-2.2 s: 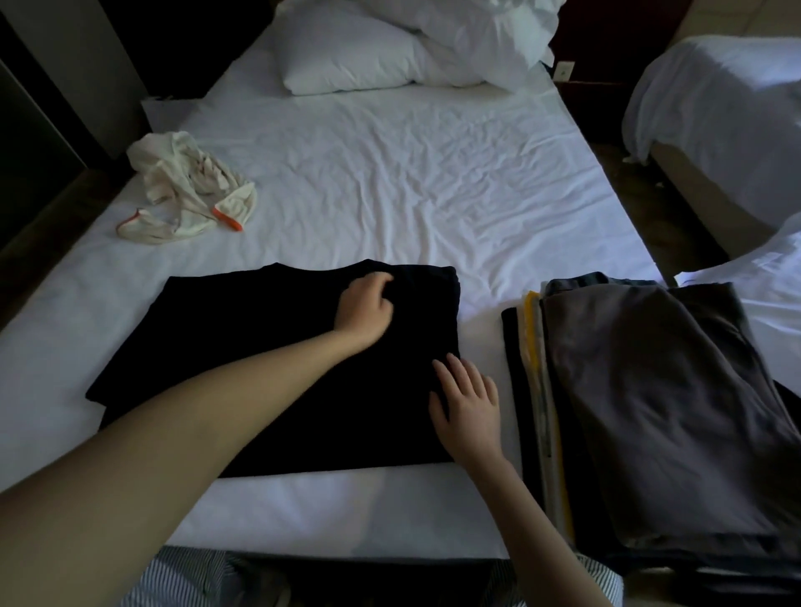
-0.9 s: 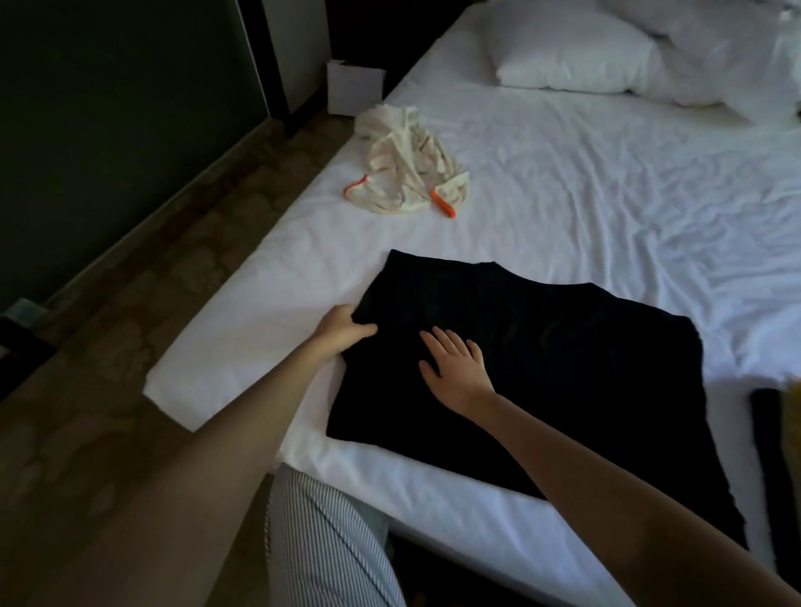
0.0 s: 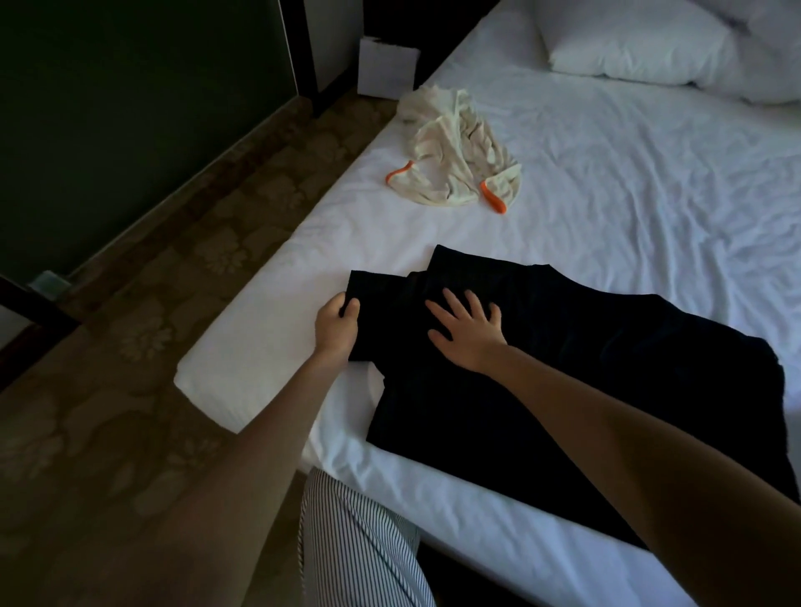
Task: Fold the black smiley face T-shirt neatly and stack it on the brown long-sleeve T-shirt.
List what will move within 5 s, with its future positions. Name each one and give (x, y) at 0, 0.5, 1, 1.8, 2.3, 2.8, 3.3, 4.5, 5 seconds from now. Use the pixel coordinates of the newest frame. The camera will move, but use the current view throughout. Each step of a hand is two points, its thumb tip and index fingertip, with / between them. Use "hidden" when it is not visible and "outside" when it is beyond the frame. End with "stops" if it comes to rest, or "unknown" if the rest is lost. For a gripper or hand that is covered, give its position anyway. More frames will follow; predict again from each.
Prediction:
black T-shirt: (569, 388) (575, 396) (578, 404) (583, 400) (587, 396) (618, 406) (683, 432) (693, 440) (660, 434)
left hand: (354, 299)/(362, 312) (444, 364)/(466, 326) (406, 394)/(421, 373) (387, 327)/(398, 328) (448, 288)/(443, 290) (463, 279)/(466, 275) (598, 284)/(587, 268) (693, 368)/(695, 338) (647, 350)/(651, 319)
right hand: (429, 331)/(428, 300) (443, 265)/(436, 294) (484, 311)/(493, 301) (421, 385)/(414, 368) (393, 353)/(436, 350) (479, 375)/(472, 352) (628, 406)/(622, 369) (751, 409)/(727, 380) (715, 382)/(702, 350)

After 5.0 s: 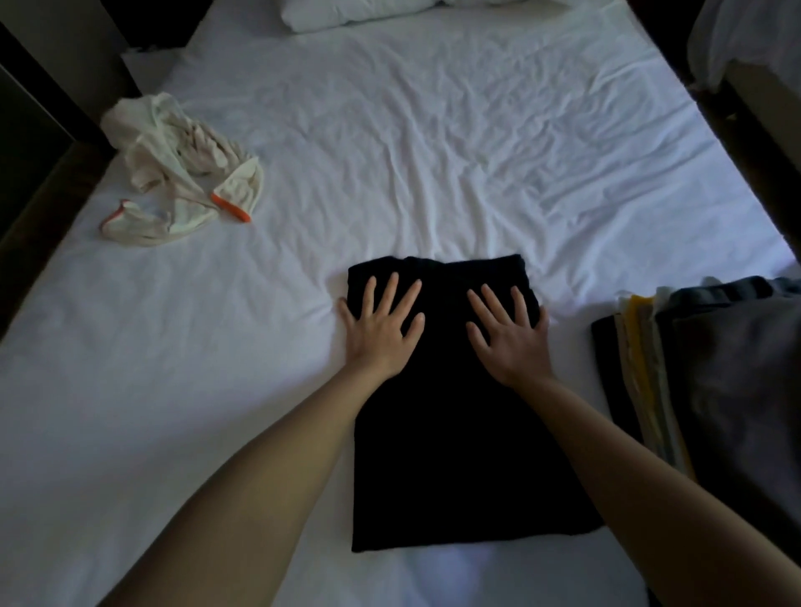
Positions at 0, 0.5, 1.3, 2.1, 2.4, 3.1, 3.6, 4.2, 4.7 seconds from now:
black T-shirt: (451, 394) (454, 391) (456, 412) (452, 451) (454, 455) (569, 536) outside outside outside
left hand: (418, 313)/(414, 278) (449, 456)/(452, 419) (361, 470)/(357, 477) (364, 416)/(360, 435) (390, 430)/(383, 414) (450, 424)/(470, 341) outside (765, 501)/(719, 467) (800, 587)/(792, 582)
right hand: (471, 325)/(470, 290) (464, 434)/(458, 401) (568, 470)/(562, 454) (526, 415)/(521, 414) (527, 429)/(520, 418) (706, 445)/(678, 447) unknown

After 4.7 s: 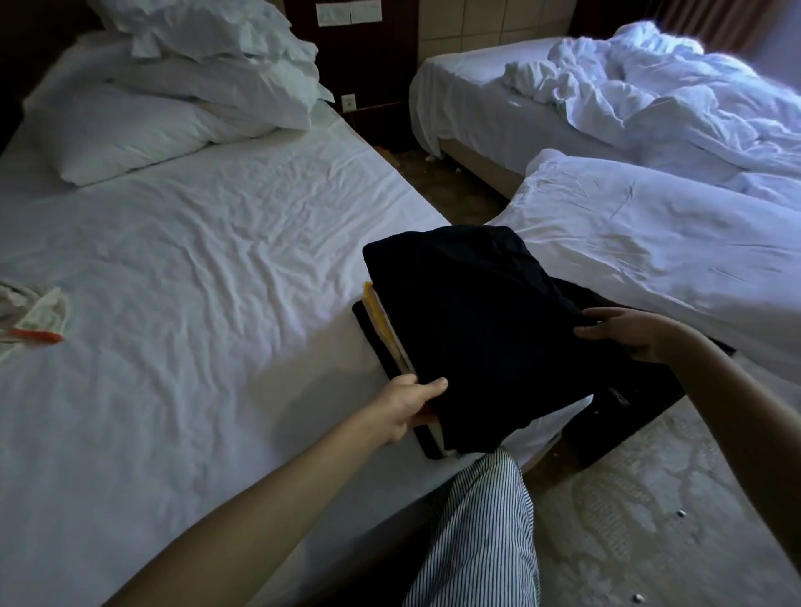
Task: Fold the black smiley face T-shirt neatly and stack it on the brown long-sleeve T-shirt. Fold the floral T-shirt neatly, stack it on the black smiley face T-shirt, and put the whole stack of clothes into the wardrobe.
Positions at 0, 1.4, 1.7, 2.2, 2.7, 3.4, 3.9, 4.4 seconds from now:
black T-shirt: (488, 332) (483, 362) (484, 379) (482, 351) (480, 308) stops
cream floral T-shirt with orange trim: (28, 315) (28, 315) (28, 315) (28, 315) (28, 315) (28, 315) outside outside
left hand: (448, 383)/(448, 384) (494, 264)/(506, 243) (499, 281)/(506, 264) (458, 292)/(466, 263) (291, 361)/(302, 331) (79, 437)/(82, 426) (2, 366)/outside (59, 419)/(57, 420)
right hand: (573, 338)/(564, 325) (451, 335)/(441, 319) (446, 350)/(425, 337) (446, 350)/(424, 338) (344, 340)/(337, 322) (159, 401)/(154, 381) (161, 393)/(149, 375) (168, 395)/(165, 384)

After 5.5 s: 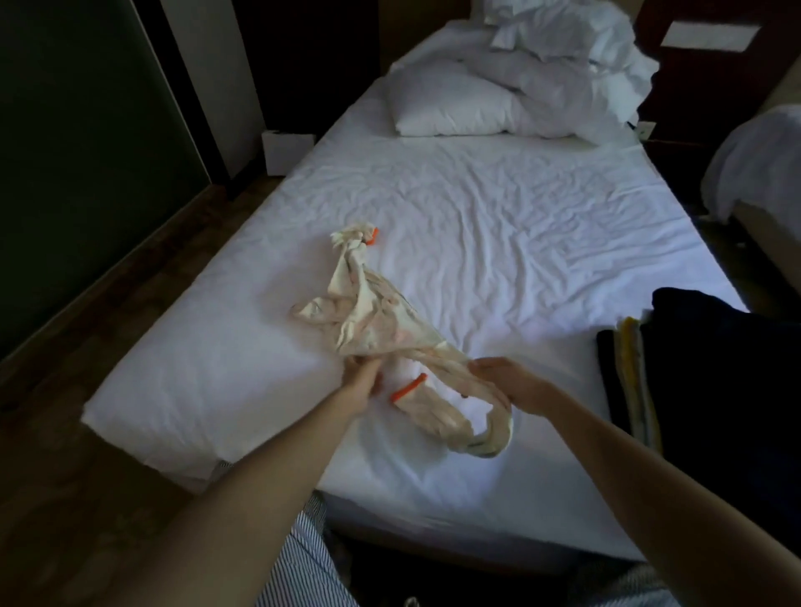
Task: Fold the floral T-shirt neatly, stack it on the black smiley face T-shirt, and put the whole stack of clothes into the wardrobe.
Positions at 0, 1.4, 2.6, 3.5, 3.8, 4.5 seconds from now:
cream floral T-shirt with orange trim: (382, 325) (456, 348) (476, 249) (381, 300) (393, 292) (479, 275)
left hand: (385, 359)/(382, 358) (491, 342)/(494, 343) (406, 165)/(419, 165) (387, 132)/(361, 141) (406, 92)/(395, 108) (354, 157)/(365, 159)
right hand: (469, 367)/(461, 380) (495, 330)/(484, 332) (585, 160)/(586, 176) (542, 219)/(536, 204) (407, 290)/(398, 259) (617, 158)/(609, 198)

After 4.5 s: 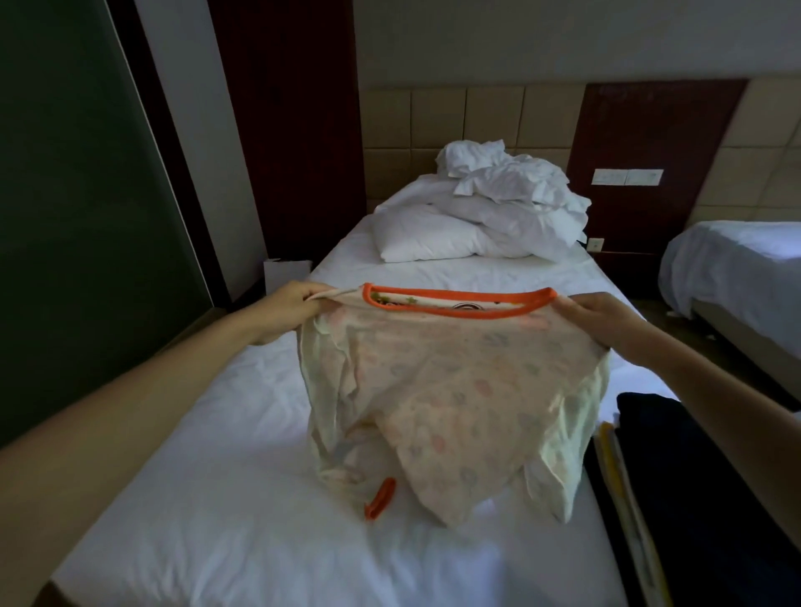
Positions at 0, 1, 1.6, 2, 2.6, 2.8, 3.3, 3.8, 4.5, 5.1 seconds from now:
cream floral T-shirt with orange trim: (451, 394) (443, 378) (448, 369) (430, 461) (430, 461) (427, 460) (426, 458) (450, 476) (482, 487) (454, 471)
left hand: (341, 302)/(350, 301) (351, 285)/(353, 290) (352, 361)/(359, 362) (342, 564)/(353, 549) (319, 436)/(320, 442) (315, 414)/(322, 418) (242, 372)/(263, 370) (459, 419)/(461, 417) (570, 379)/(554, 390) (382, 384)/(389, 382)
right hand: (545, 296)/(547, 326) (536, 277)/(534, 287) (526, 360)/(541, 371) (528, 575)/(525, 563) outside/(314, 555) (325, 536)/(322, 522) (342, 530)/(340, 530) (478, 500)/(476, 488) (537, 525)/(564, 522) (535, 526)/(536, 508)

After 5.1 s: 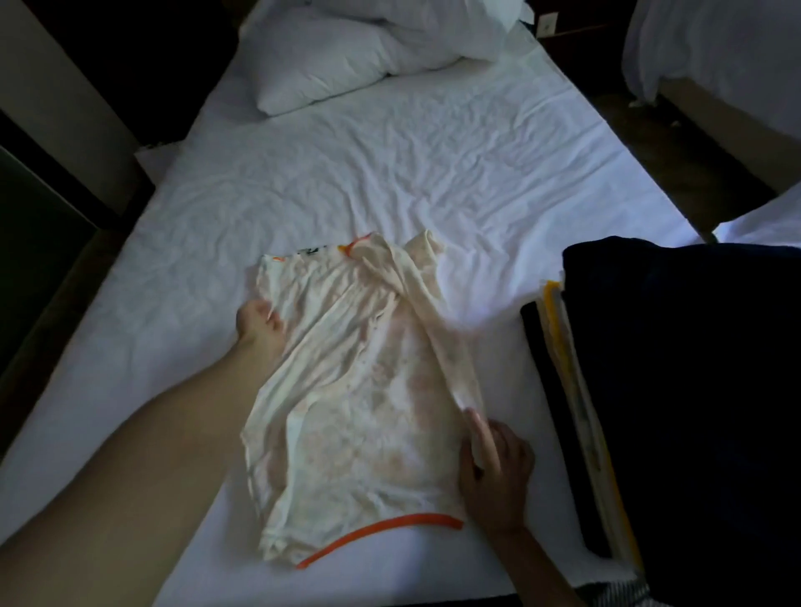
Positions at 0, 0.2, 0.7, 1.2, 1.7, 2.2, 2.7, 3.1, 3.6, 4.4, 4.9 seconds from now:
cream floral T-shirt with orange trim: (369, 394) (363, 398) (372, 397) (364, 393) (359, 391) (346, 409) (330, 374) (352, 337) (358, 342) (575, 280) outside
left hand: (270, 302)/(274, 299) (313, 307)/(313, 307) (407, 277)/(385, 277) (334, 212)/(343, 211) (282, 395)/(258, 390) (254, 498)/(231, 461) (191, 347)/(213, 339) (290, 353)/(277, 325) (288, 338)/(282, 342) (407, 234)/(426, 212) (691, 166)/(706, 137)
right hand: (470, 433)/(471, 410) (464, 449)/(460, 419) (472, 449)/(460, 424) (471, 451)/(463, 420) (485, 438)/(488, 422) (480, 481)/(465, 481) (443, 294)/(449, 291) (406, 324)/(418, 307) (416, 312)/(425, 321) outside/(729, 210) outside

